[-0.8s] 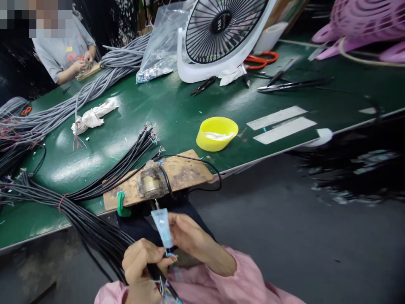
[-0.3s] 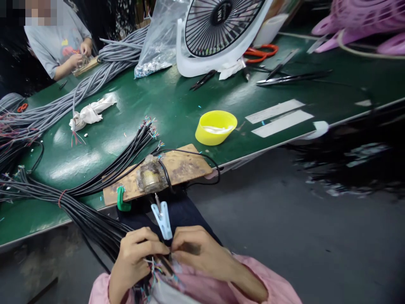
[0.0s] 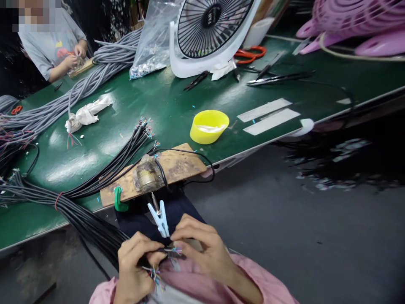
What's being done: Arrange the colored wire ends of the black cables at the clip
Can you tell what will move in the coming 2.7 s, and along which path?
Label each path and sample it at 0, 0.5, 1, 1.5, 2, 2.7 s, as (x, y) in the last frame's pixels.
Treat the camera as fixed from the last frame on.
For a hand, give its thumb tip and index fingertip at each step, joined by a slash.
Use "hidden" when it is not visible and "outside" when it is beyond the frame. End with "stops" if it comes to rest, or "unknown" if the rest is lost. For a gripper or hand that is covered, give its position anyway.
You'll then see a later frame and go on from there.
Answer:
left hand: (162, 247)/(163, 249) (163, 244)/(164, 249) (163, 243)/(176, 238) (173, 260)/(179, 255) (164, 264)/(166, 255) (165, 254)/(168, 246)
right hand: (173, 240)/(170, 244) (180, 244)/(177, 232) (183, 240)/(183, 248) (181, 254)/(193, 261) (174, 267)/(170, 258) (178, 245)/(180, 260)

